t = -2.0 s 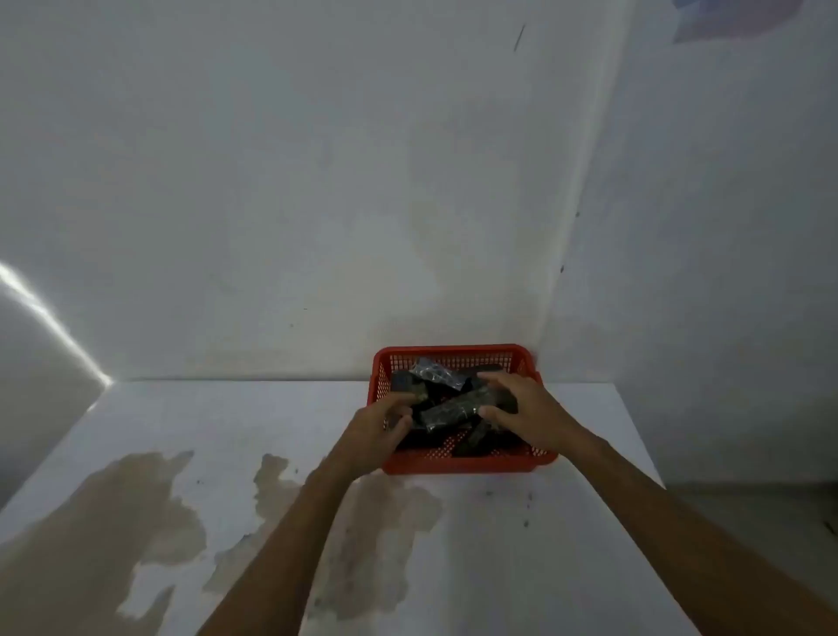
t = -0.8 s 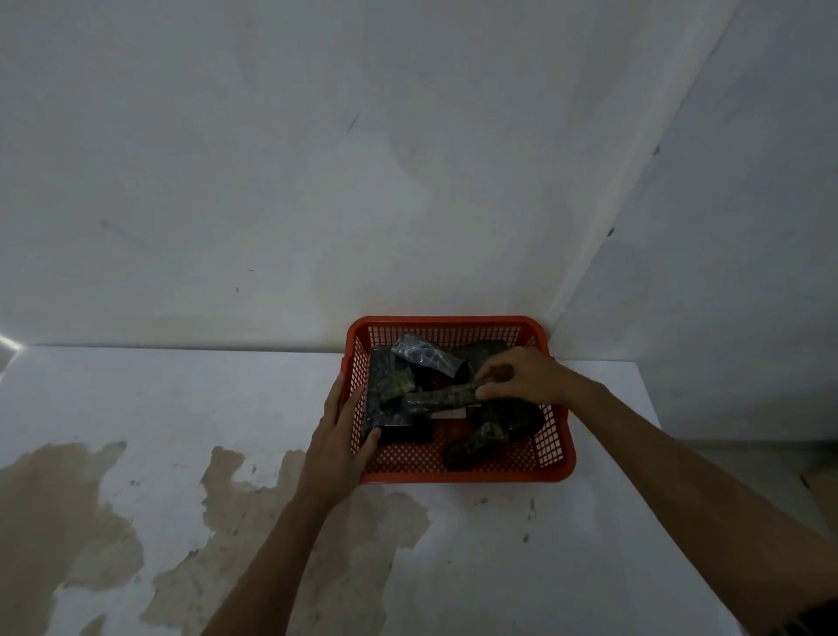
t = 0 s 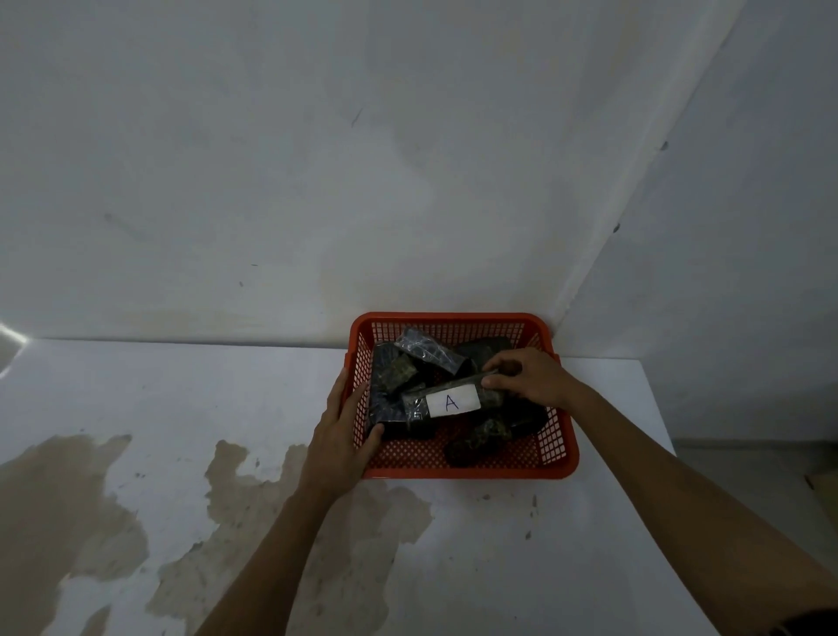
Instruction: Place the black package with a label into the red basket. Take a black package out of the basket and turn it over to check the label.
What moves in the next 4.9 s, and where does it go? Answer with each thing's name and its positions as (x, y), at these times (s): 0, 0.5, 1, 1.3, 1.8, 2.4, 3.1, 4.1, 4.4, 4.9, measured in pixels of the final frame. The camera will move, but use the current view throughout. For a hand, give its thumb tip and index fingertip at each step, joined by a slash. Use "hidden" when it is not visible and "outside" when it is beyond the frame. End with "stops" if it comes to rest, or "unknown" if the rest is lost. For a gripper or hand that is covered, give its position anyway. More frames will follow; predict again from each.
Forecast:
long black package with A label: (452, 400) (404, 431) (404, 441) (405, 443) (412, 453) stops
slim black package with A label: (477, 442) (477, 442) (483, 435) (487, 431) (494, 425) (512, 426) (467, 569) (463, 544) (462, 539) (460, 548)
left hand: (386, 421)/(364, 373) (390, 445)/(380, 407) (386, 449)/(379, 417) (388, 449)/(377, 422) (378, 445)/(365, 399) (370, 440)/(350, 423) (370, 460)/(351, 442) stops
right hand: (483, 381)/(481, 374) (433, 408)/(439, 406) (433, 419)/(444, 413) (433, 424)/(447, 414) (478, 438)/(476, 403) (512, 439)/(506, 413) (484, 585)/(486, 554) (470, 557)/(467, 538) (481, 528)/(476, 533) (452, 533)/(454, 485)

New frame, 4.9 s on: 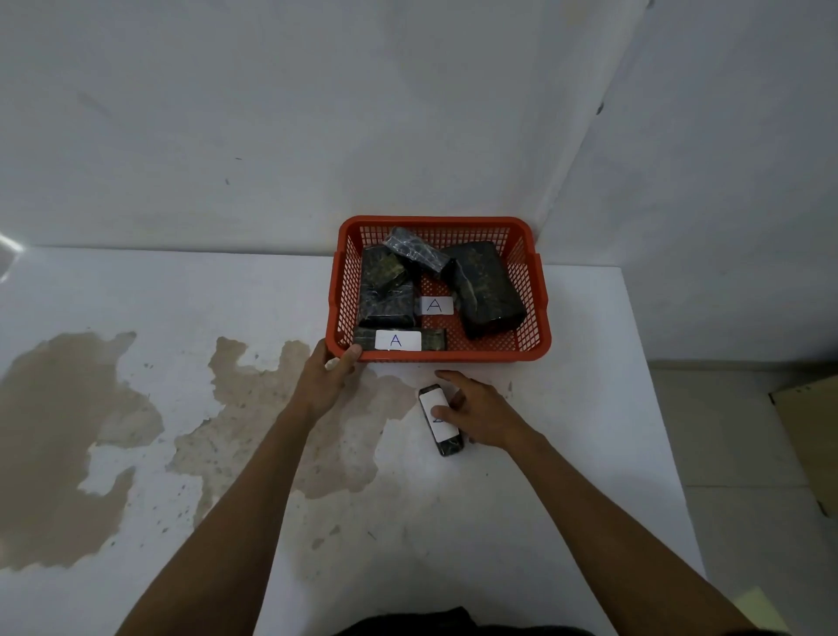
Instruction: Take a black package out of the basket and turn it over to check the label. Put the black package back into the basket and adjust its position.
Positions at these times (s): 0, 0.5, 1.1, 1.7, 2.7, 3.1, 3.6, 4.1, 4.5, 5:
slim black package with A label: (441, 421) (438, 417) (447, 379) (486, 337) (479, 330) stops
shiny narrow black package: (418, 250) (418, 250) (418, 250) (418, 250) (418, 250) (417, 247) (423, 255) (423, 256) (424, 267) (421, 269)
left hand: (357, 341)/(343, 331) (433, 432)/(426, 431) (426, 380)/(421, 370) (467, 336)/(457, 330) (388, 275)/(376, 255) (347, 284)/(341, 284) stops
right hand: (434, 407)/(437, 371) (441, 406)/(455, 396) (533, 357)/(557, 364) (536, 305)/(533, 305) (471, 280)/(487, 256) (431, 264)/(438, 243) (442, 264)/(440, 261) (414, 282)/(439, 269) (429, 285)/(435, 264) (428, 287)/(439, 277)

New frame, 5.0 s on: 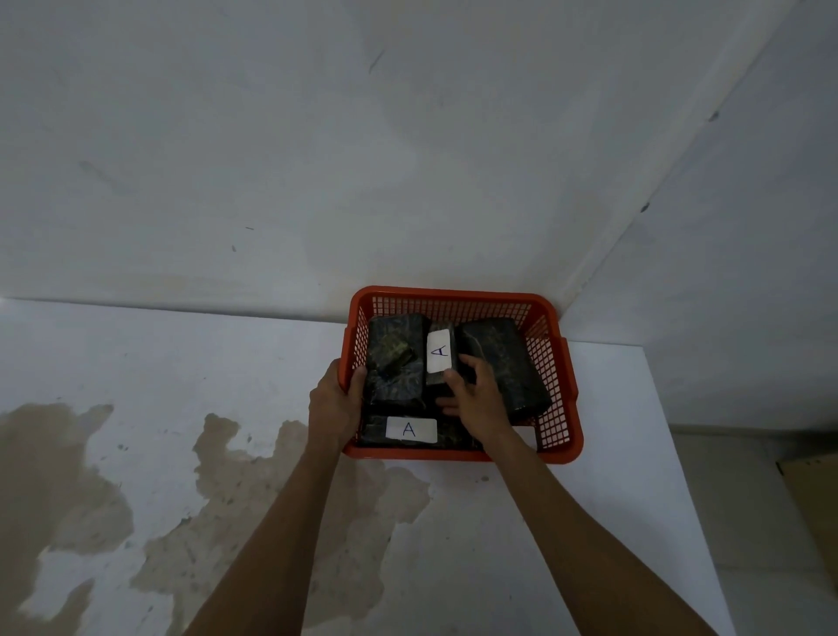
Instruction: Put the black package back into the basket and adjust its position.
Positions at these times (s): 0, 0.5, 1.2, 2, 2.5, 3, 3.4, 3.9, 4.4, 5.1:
small black package with A label: (392, 351) (392, 351) (392, 351) (438, 376) (428, 379) (435, 380) (452, 402) stops
right hand: (447, 371)/(457, 357) (454, 378)/(460, 357) (446, 377)/(451, 352) (427, 358)/(430, 358) (425, 352)/(434, 356) (435, 370)/(434, 368) (444, 386)/(445, 383) (469, 381)/(491, 356) (506, 355)/(521, 331) (518, 355)/(530, 335)

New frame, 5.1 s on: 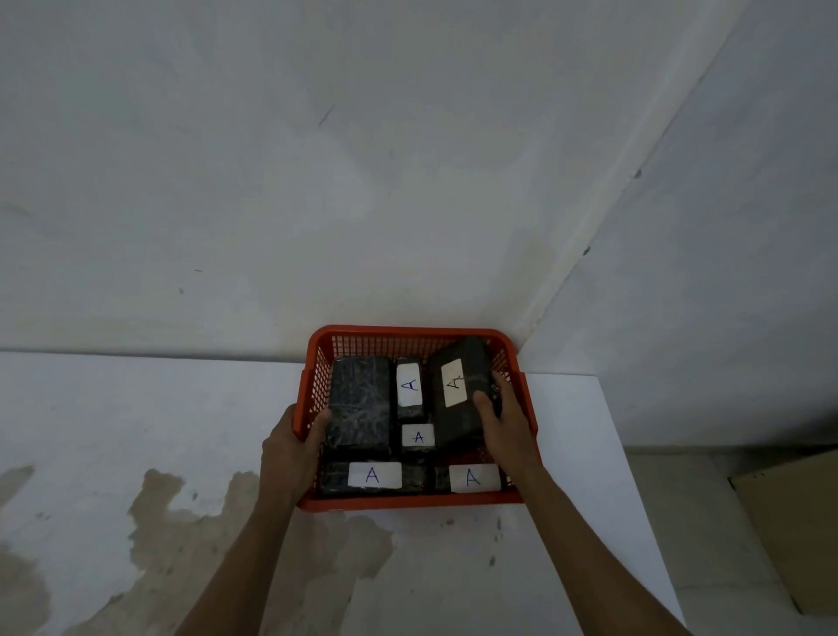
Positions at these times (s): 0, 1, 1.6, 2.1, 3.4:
large shiny black package: (360, 405) (364, 399) (377, 393) (370, 389) (371, 403)
left hand: (324, 411)/(307, 403) (392, 422)/(364, 385) (388, 416)/(353, 373) (387, 418)/(362, 373) (357, 437)/(333, 388)
right hand: (478, 392)/(489, 371) (495, 401)/(522, 372) (496, 396)/(527, 371) (492, 401)/(526, 367) (493, 404)/(529, 369)

